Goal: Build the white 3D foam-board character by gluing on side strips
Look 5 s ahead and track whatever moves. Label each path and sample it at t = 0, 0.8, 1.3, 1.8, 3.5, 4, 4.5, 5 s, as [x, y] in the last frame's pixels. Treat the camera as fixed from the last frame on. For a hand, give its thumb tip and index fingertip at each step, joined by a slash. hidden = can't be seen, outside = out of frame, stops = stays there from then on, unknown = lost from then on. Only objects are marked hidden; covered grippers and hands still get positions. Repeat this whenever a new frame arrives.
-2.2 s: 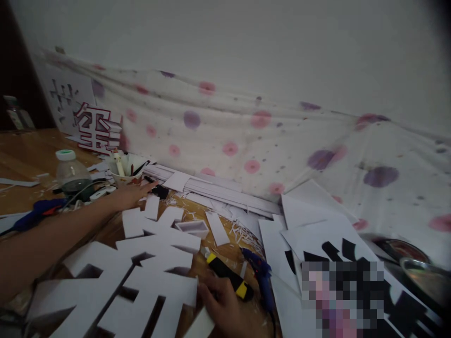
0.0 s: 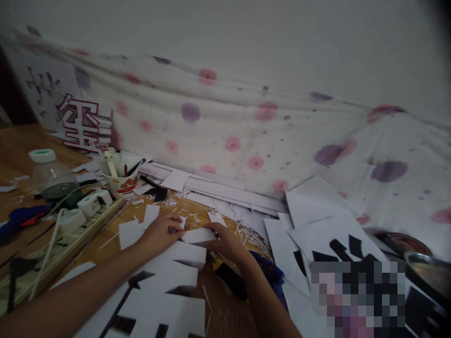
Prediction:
small white foam-board strip: [198, 236] [197, 234] [200, 235] [206, 217] [209, 234] [211, 238] [213, 243] [213, 248]
blue hot glue gun: [271, 272] [271, 272] [271, 272] [268, 262] hidden hidden [247, 274] [250, 272]
left hand: [183, 231]/[183, 233] [187, 238]/[180, 233] [197, 239]/[195, 229] [212, 211]/[211, 214] [207, 225]/[216, 231] [208, 228]/[217, 233] [211, 233]/[219, 239] [214, 238]/[220, 241]
right hand: [206, 244]/[203, 226] [212, 247]/[212, 221] [285, 313]/[294, 320] [266, 269]/[264, 268] unknown

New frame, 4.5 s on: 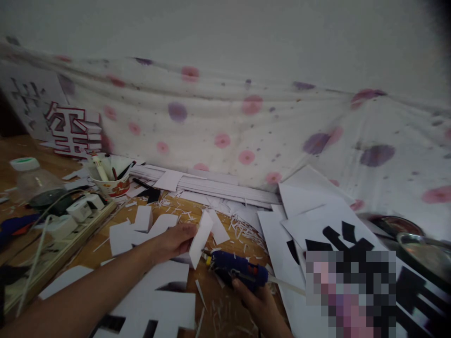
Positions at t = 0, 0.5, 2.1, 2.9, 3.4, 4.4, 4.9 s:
small white foam-board strip: [201, 238] [201, 243] [203, 251] [204, 253] [203, 252] [200, 249] [200, 250]
blue hot glue gun: [238, 267] [241, 264] [250, 255] [250, 253] [249, 256] [240, 262] [245, 257]
left hand: [198, 229]/[208, 234] [201, 233]/[209, 236] [206, 242]/[214, 240] [208, 245]/[215, 241] [207, 242]/[212, 240] [204, 236]/[212, 235] [205, 236]/[211, 236]
right hand: [233, 279]/[235, 273] [236, 275]/[234, 266] [239, 263]/[238, 264] [238, 263]/[237, 261] [236, 265]/[237, 267] [230, 274]/[228, 261] [235, 267]/[232, 263]

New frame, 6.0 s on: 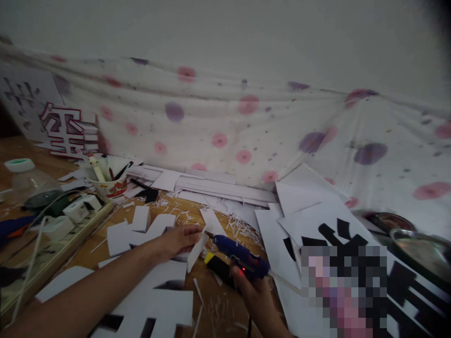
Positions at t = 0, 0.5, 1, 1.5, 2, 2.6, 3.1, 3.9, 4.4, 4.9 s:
small white foam-board strip: [197, 249] [198, 246] [198, 245] [199, 241] [200, 236] [200, 235] [198, 234] [193, 224] [182, 208] [190, 217]
blue hot glue gun: [241, 254] [237, 259] [233, 264] [231, 267] [230, 270] [229, 271] [230, 272] [253, 253] [256, 252] [258, 253]
left hand: [202, 236]/[208, 237] [200, 235]/[207, 235] [201, 233]/[208, 233] [201, 231]/[209, 230] [200, 229]/[207, 230] [199, 227]/[206, 229] [198, 224]/[204, 228] [191, 215]/[195, 219] [187, 207]/[184, 201] [193, 225]/[192, 210]
right hand: [232, 265]/[233, 271] [230, 270]/[229, 263] [227, 274]/[228, 263] [226, 279]/[226, 265] [225, 284]/[227, 270] [222, 286]/[226, 268] [222, 287]/[224, 274] [245, 260]/[246, 260] [251, 255]/[254, 260] unknown

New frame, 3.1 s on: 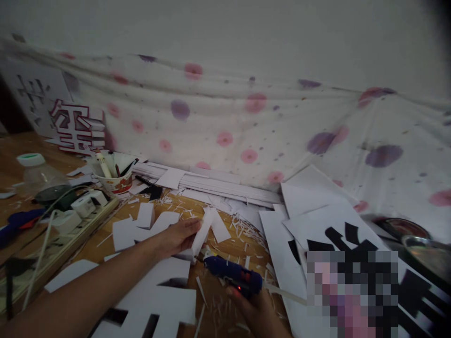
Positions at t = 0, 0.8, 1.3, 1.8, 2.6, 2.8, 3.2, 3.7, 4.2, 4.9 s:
small white foam-board strip: [202, 233] [197, 223] [187, 207] [194, 216] [196, 227] [196, 229] stops
blue hot glue gun: [234, 272] [257, 254] [260, 253] stops
left hand: [202, 223]/[208, 227] [195, 214]/[199, 218] [191, 206]/[188, 199] [197, 223]/[196, 208] [196, 234]/[196, 219] [196, 235]/[197, 220] [196, 235]/[197, 221] [196, 236]/[197, 221] [196, 236]/[198, 222] [188, 215]/[192, 215]
right hand: [225, 287]/[227, 274] [248, 261]/[249, 261] [255, 256]/[257, 261] unknown

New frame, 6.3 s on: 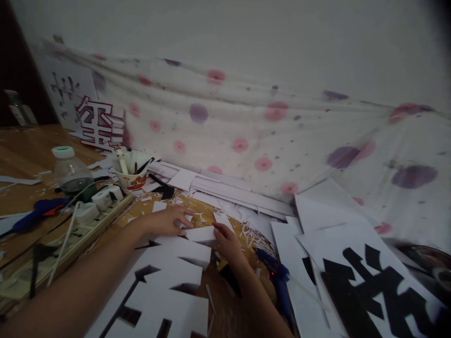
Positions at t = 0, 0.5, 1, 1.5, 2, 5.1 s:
left hand: [184, 234]/[193, 230] [182, 236]/[194, 230] [184, 236]/[193, 233] [185, 238]/[195, 234] [187, 238]/[195, 236] [191, 224]/[189, 222]
right hand: [213, 227]/[210, 225] [218, 224]/[211, 227] [214, 224]/[211, 229] [215, 224]/[212, 229] [215, 224]/[212, 229] [198, 223]/[206, 218]

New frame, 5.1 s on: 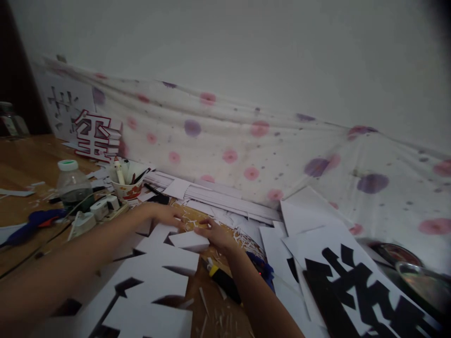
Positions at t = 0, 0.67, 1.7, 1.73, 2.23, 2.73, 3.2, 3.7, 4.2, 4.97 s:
small white foam-board strip: [189, 239] [191, 240] [190, 241] [191, 241] [187, 236] [191, 235] [194, 231] [194, 221] [200, 214] hidden
white 3D foam-board character: [138, 292] [137, 298] [139, 299] [139, 299] [132, 299] [130, 298] [135, 297] [141, 287] [143, 274] hidden
left hand: [186, 230]/[184, 228] [185, 245]/[196, 238] [177, 203]/[177, 189] [173, 203]/[173, 189] [115, 228]/[126, 210] unknown
right hand: [193, 229]/[200, 224] [196, 240]/[208, 224] [211, 231]/[202, 235] [211, 231]/[202, 234] [201, 235]/[203, 225] [203, 231]/[205, 223] [201, 228]/[207, 215] [222, 225]/[229, 208] [210, 248]/[195, 233] unknown

